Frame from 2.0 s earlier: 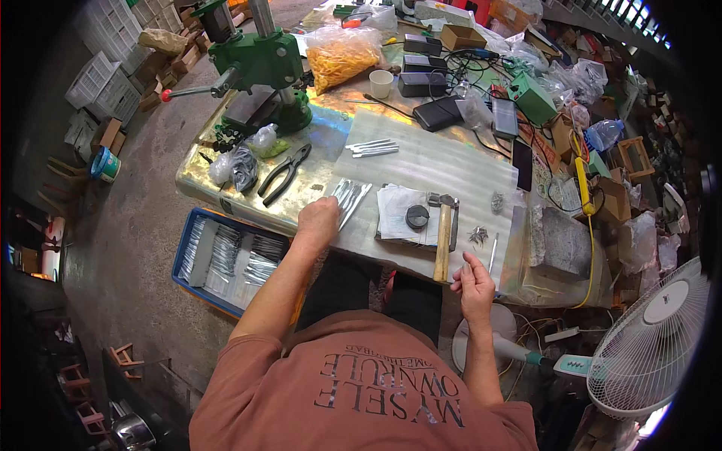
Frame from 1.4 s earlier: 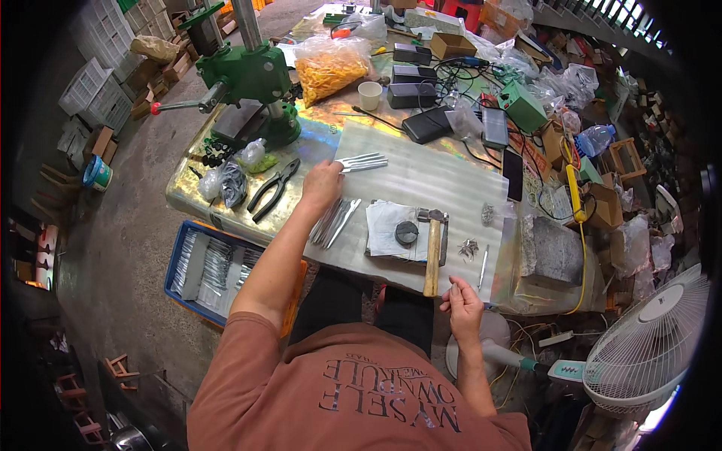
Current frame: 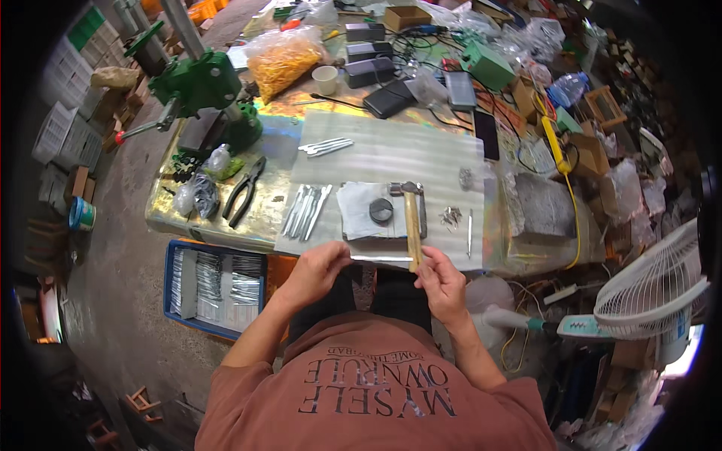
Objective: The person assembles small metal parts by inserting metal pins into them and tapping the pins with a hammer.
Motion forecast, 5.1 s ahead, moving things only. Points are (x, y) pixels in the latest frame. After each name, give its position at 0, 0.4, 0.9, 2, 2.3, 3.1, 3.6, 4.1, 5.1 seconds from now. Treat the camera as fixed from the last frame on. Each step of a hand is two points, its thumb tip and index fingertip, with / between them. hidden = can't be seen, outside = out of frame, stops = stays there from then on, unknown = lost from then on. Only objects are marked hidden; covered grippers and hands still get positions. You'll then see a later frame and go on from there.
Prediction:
slim silver metal handle: (378, 258) (387, 269) (373, 259) (372, 261) (375, 250) (376, 252) (369, 253) (349, 219) (367, 204)
left hand: (345, 257)/(343, 255) (375, 267)/(374, 257) (384, 267)/(387, 267) (381, 267)/(385, 269) (385, 257)/(391, 254) (384, 258)/(391, 255) (379, 256)/(386, 255) (364, 224)/(368, 222) (372, 206)/(373, 202)
right hand: (425, 264)/(423, 252) (416, 278)/(411, 277) (454, 244)/(454, 240) (455, 245)/(454, 243) (431, 265)/(429, 256) (405, 274)/(410, 256) (402, 270)/(410, 249) (410, 271)/(405, 260) (430, 257)/(429, 252)

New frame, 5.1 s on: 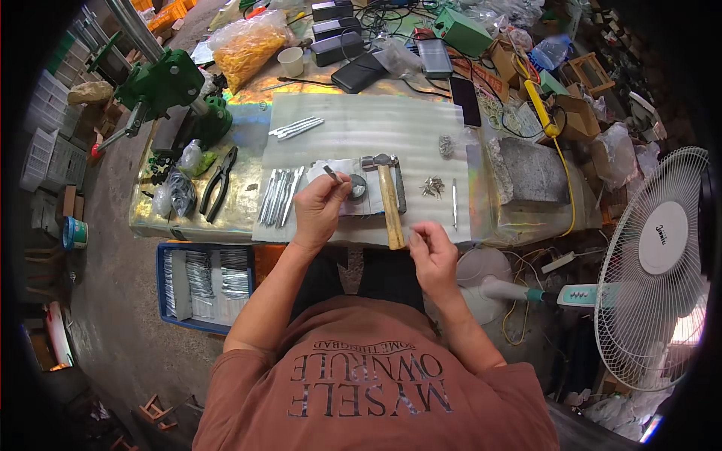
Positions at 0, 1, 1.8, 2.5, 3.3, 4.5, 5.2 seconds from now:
wooden-handled hammer: (387, 195) (406, 188) (513, 138) (396, 180) (406, 171) (388, 196) (388, 196)
slim silver metal handle: (340, 183) (353, 185) (350, 185) (354, 183) (352, 181) (289, 180) (273, 190)
left hand: (346, 184)/(347, 180) (357, 190)/(356, 186) (359, 188)/(357, 185) (360, 185)/(358, 180) (359, 187)/(359, 181) (305, 181)/(312, 180) (278, 204)/(273, 203)
right hand: (412, 233)/(411, 228) (433, 230)/(433, 185) (499, 219)/(517, 160) (438, 224)/(425, 184) (420, 203)/(420, 169) (413, 220)/(420, 196) (435, 236)/(430, 225)

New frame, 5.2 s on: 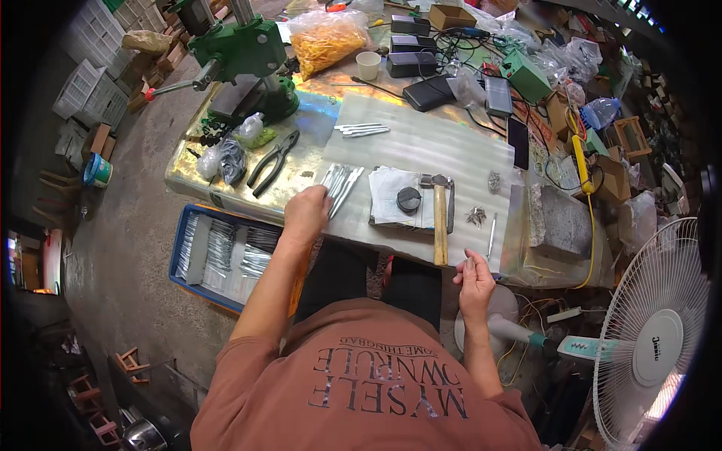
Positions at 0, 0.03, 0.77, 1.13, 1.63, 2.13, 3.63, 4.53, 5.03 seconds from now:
slim silver metal handle: (367, 133) (367, 133) (367, 133) (368, 133) (380, 152) (422, 264) (391, 247) (399, 239) (398, 240)
left hand: (328, 196)/(323, 193) (330, 197)/(324, 194) (339, 167)/(336, 155) (348, 138)/(346, 134) (351, 164)/(348, 161) (394, 263)/(393, 255) (398, 252)/(401, 256) (406, 242)/(412, 245) (405, 243)/(411, 245)
right hand: (469, 261)/(466, 250) (469, 261)/(466, 250) (465, 262)/(462, 254) (461, 268)/(458, 261) (463, 264)/(461, 256) (448, 268)/(444, 267) (484, 226)/(486, 226) (428, 267)/(433, 249) (427, 267)/(431, 249)

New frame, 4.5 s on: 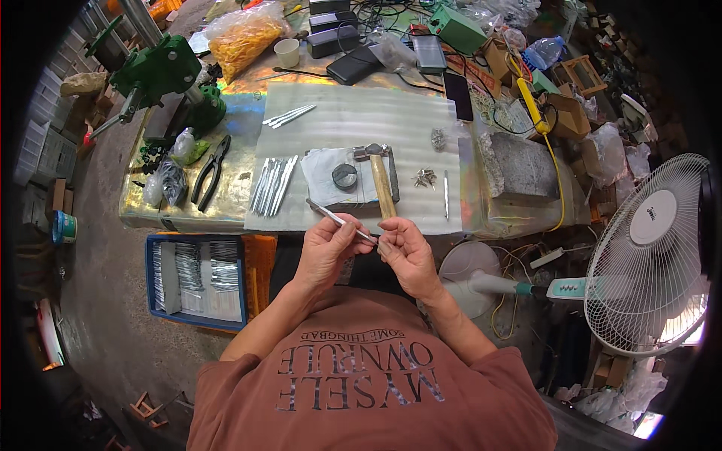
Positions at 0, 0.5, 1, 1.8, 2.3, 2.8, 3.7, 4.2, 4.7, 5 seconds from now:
wooden-handled hammer: (380, 182) (380, 182) (380, 182) (380, 182) (380, 182) (380, 182) (413, 177) (397, 190) (399, 176) (510, 128)
slim silver metal handle: (341, 221) (340, 222) (338, 225) (305, 180) (316, 169) (325, 170) (344, 176) stops
left hand: (350, 222)/(359, 223) (350, 223)/(358, 224) (350, 227)/(358, 227) (322, 182)/(328, 181) (332, 172)/(335, 169) (337, 173)/(336, 171) (350, 180)/(350, 176) (353, 175)/(352, 174) (355, 175)/(352, 173) (352, 177)/(346, 176)
right hand: (382, 242)/(382, 223) (380, 242)/(381, 223) (379, 239)/(386, 215) (382, 240)/(382, 225) (386, 244)/(384, 231) (403, 217)/(406, 209) (427, 221)/(429, 175) (432, 223)/(428, 180) (436, 214)/(431, 170) (488, 215)/(510, 150)

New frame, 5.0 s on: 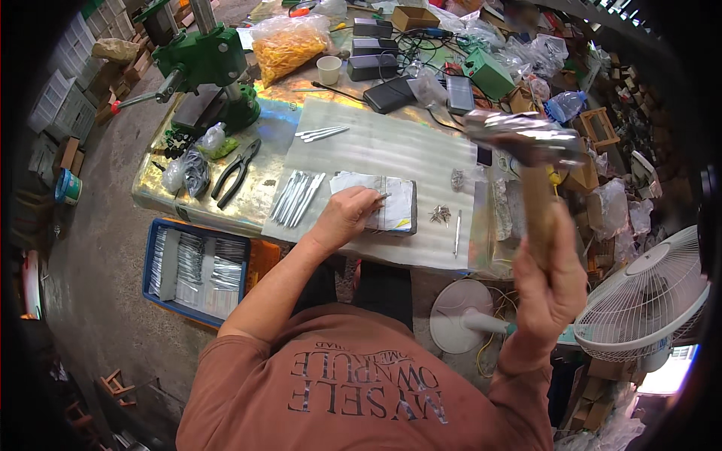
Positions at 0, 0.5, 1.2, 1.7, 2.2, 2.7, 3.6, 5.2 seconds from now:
wooden-handled hammer: (537, 189) (478, 198) (436, 207) (441, 207) (404, 209) (399, 213) stops
slim silver metal handle: (372, 202) (373, 202) (376, 201) (375, 202) (373, 196) (339, 180) (291, 185) hidden
left hand: (378, 203)/(373, 202) (376, 205)/(378, 201) (377, 206)/(377, 201) (377, 205)/(377, 200) (376, 205)/(376, 198) (354, 186)/(360, 190) (291, 198)/(287, 196) (310, 146)/(307, 144)
right hand: (505, 258)/(534, 208) (477, 249)/(489, 204) (460, 252)/(461, 210) (453, 249)/(458, 208) (407, 226)/(412, 203) (399, 235)/(406, 212) (411, 273)/(407, 273) (408, 275)/(404, 273)

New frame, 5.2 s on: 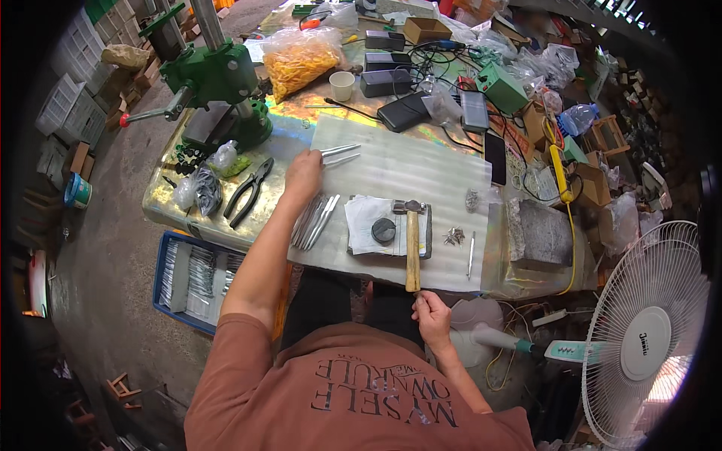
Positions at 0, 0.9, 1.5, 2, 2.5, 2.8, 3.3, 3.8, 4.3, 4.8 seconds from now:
slim silver metal handle: (340, 160) (398, 301) (396, 292) (392, 290) (388, 290) (387, 290) (386, 291) (387, 292) (409, 293) (408, 291)
left hand: (322, 166)/(319, 164) (364, 286)/(365, 282) (389, 292)/(392, 292) (384, 293)/(388, 294) (381, 292)/(384, 295) (381, 292)/(382, 295) (381, 295)/(383, 296) (387, 299)/(387, 300) (409, 300)/(411, 301) (412, 298)/(409, 303)
right hand: (420, 297)/(416, 295) (415, 305)/(412, 305) (443, 281)/(444, 278) (446, 259)/(444, 247) (457, 260)/(458, 254) (446, 245)/(447, 245) (435, 238)/(435, 236) (459, 249)/(460, 247) (438, 285)/(433, 286) (417, 297)/(416, 300)

